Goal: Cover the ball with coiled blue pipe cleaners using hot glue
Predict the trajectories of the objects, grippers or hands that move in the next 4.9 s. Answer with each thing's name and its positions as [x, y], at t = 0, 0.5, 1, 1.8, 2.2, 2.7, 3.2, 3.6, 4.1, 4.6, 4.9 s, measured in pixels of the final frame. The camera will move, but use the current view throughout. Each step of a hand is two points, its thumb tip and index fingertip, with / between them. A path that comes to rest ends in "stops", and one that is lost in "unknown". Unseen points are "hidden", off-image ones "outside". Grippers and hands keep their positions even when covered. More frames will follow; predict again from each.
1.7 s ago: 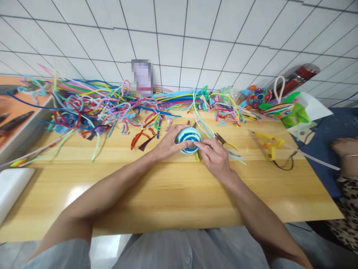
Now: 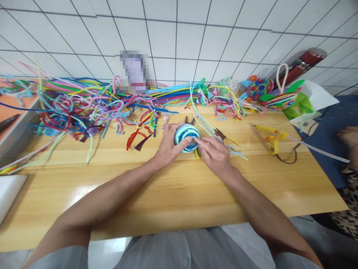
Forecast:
light blue pipe cleaner: [199, 141] [198, 142] [197, 143] [198, 144] [211, 147] [202, 143] [198, 142] [197, 142] [197, 142] [197, 143] [200, 146]
left hand: [189, 138]/[185, 126] [192, 143]/[189, 126] [191, 141]/[188, 128] [193, 145]/[190, 130] [191, 142]/[188, 128] [190, 140]/[187, 126] stops
right hand: [201, 145]/[191, 138] [200, 146]/[191, 138] [198, 147]/[190, 141] [196, 142]/[195, 144] [221, 128]/[224, 124] [200, 144]/[194, 138] [200, 144]/[191, 139] [199, 144]/[190, 139] [198, 145]/[187, 137] [198, 146]/[188, 138] [196, 144]/[190, 139]

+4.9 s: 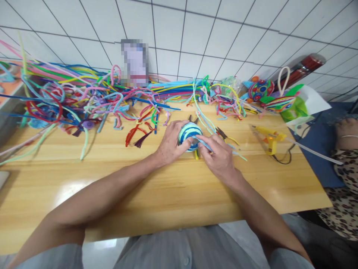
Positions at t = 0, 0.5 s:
light blue pipe cleaner: [204, 144] [208, 138]

